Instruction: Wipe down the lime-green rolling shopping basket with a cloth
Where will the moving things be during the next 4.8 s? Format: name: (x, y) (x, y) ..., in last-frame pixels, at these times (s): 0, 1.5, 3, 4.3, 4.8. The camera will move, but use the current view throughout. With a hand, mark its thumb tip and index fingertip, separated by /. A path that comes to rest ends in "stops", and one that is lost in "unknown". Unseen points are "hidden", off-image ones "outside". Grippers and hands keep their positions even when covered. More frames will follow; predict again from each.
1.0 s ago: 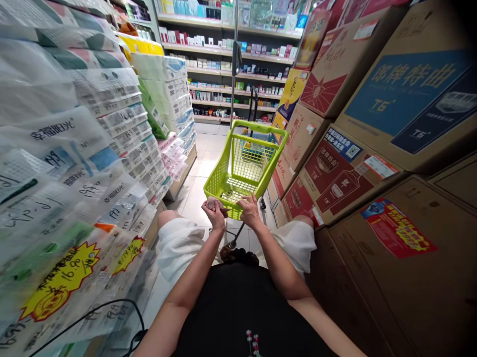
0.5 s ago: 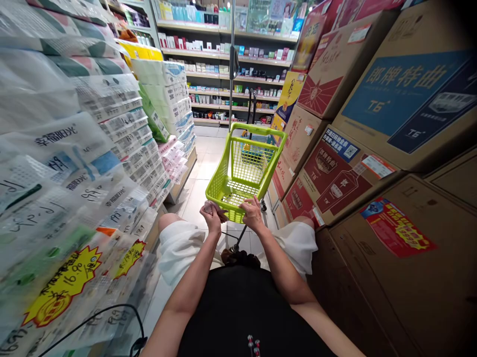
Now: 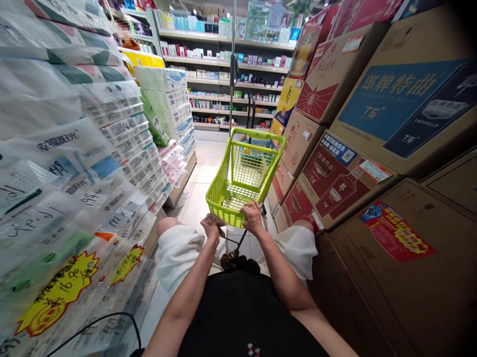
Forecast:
pale pink cloth: (214, 222) (227, 215) (238, 200) (217, 194) (222, 200)
left hand: (211, 213)/(206, 216) (229, 212)/(225, 209) (234, 203)/(242, 203) (226, 192)/(231, 192) unknown
right hand: (247, 219)/(239, 215) (256, 219)/(253, 215) (263, 218)/(261, 216) (245, 229)/(240, 221) (256, 224)/(254, 219)

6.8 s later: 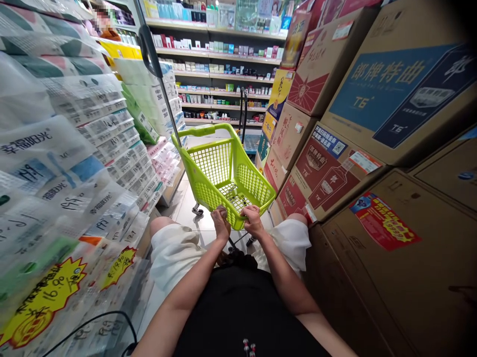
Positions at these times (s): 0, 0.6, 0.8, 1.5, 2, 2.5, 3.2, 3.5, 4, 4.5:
pale pink cloth: (221, 213) (228, 218) (231, 223) (237, 229) (211, 203) (220, 199) (192, 180) (173, 167) (177, 176) (178, 185)
left hand: (225, 213)/(224, 211) (233, 224)/(236, 225) (236, 226)/(239, 228) (242, 230)/(247, 231) (219, 213)/(224, 201) (215, 209)/(219, 192) (199, 193)/(208, 180) (179, 177)/(184, 166) (180, 182)/(180, 176) (182, 189)/(179, 180)
right hand: (247, 222)/(242, 218) (247, 219)/(242, 218) (248, 218)/(242, 217) (249, 217)/(242, 218) (248, 216)/(244, 219) (257, 216)/(248, 214) (239, 213)/(233, 202) (235, 212)/(230, 202) (240, 210)/(235, 202) (247, 209)/(241, 202)

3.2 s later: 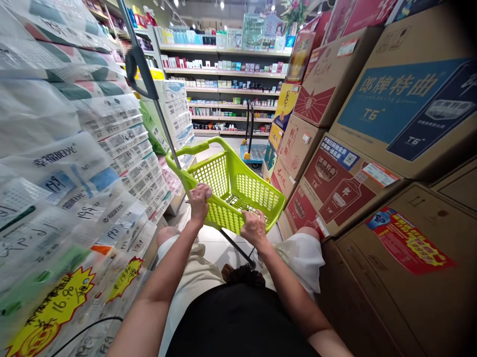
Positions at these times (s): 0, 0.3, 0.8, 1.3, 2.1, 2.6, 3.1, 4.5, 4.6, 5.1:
pale pink cloth: (201, 191) (183, 178) (186, 187) (187, 195) (193, 186) (199, 193) (204, 199) (219, 222) (215, 213) (220, 208)
left hand: (207, 204)/(216, 191) (189, 188)/(193, 177) (189, 193)/(190, 187) (191, 199)/(189, 190) (196, 191)/(195, 186) (202, 199)/(204, 194) (205, 202)/(207, 197) (221, 222)/(223, 218) (219, 218)/(220, 211) (225, 217)/(226, 209)
right hand: (247, 225)/(241, 214) (243, 224)/(238, 214) (249, 223)/(244, 214) (255, 222)/(249, 214) (245, 216)/(238, 206) (246, 217)/(240, 206) (246, 217)/(239, 206) (246, 219)/(239, 207) (247, 218)/(239, 207) (254, 217)/(250, 213)

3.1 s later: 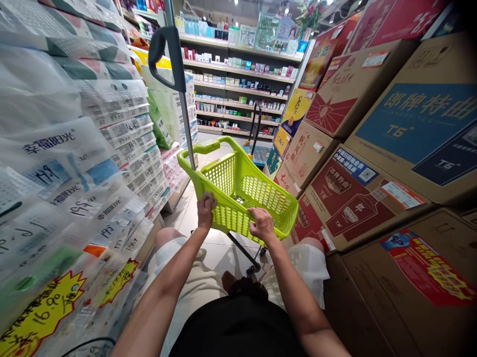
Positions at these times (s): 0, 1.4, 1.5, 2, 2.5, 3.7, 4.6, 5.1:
pale pink cloth: (209, 200) (223, 225) (220, 215) (226, 211) (240, 213) (220, 193) (205, 191) (197, 195)
left hand: (210, 203)/(212, 198) (225, 225)/(227, 221) (223, 221)/(225, 214) (230, 221)/(232, 212) (241, 224)/(247, 217) (226, 197)/(233, 191) (215, 193)/(219, 186) (203, 202)/(203, 195)
right hand: (253, 223)/(247, 211) (253, 225)/(247, 212) (254, 225)/(247, 211) (262, 224)/(258, 218) (263, 222)/(256, 216) (273, 225)/(265, 225) (256, 208)/(252, 207) (255, 207)/(251, 206)

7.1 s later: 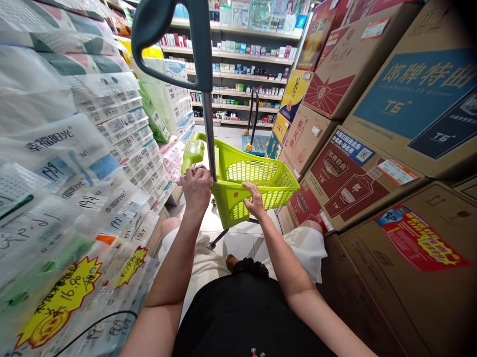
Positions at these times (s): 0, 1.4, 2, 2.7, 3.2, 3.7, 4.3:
lime-green rolling shopping basket: (240, 182) (243, 181) (245, 178) (248, 178) (250, 180) (250, 175) (255, 174)
pale pink cloth: (198, 174) (211, 184) (215, 154) (208, 176) hidden hidden (228, 185)
left hand: (206, 181)/(211, 178) (216, 186)/(213, 182) (220, 133)/(220, 146) (213, 182)/(217, 179) unknown
right hand: (247, 200)/(240, 185) (239, 198)/(236, 183) (243, 198)/(241, 184) (254, 199)/(250, 184) (254, 199)/(254, 180) (238, 193)/(231, 182) (249, 198)/(242, 189)

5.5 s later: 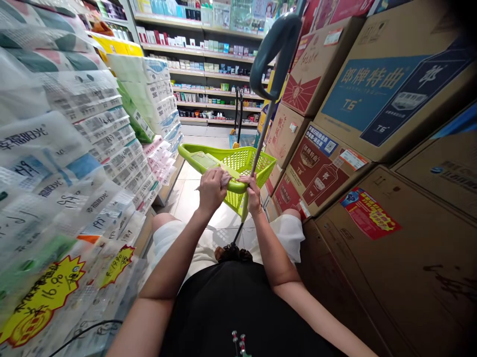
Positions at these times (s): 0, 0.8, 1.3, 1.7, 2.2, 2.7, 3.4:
pale pink cloth: (223, 178) (213, 174) (209, 176) (206, 179) (219, 172) (222, 159) (208, 161)
left hand: (229, 179)/(228, 175) (219, 173)/(220, 170) unknown
right hand: (249, 188)/(239, 184) (251, 185)/(241, 186) (256, 186)/(245, 186) (262, 183)/(255, 187) (248, 181)/(246, 186) (252, 181)/(251, 187) (262, 180)/(261, 186)

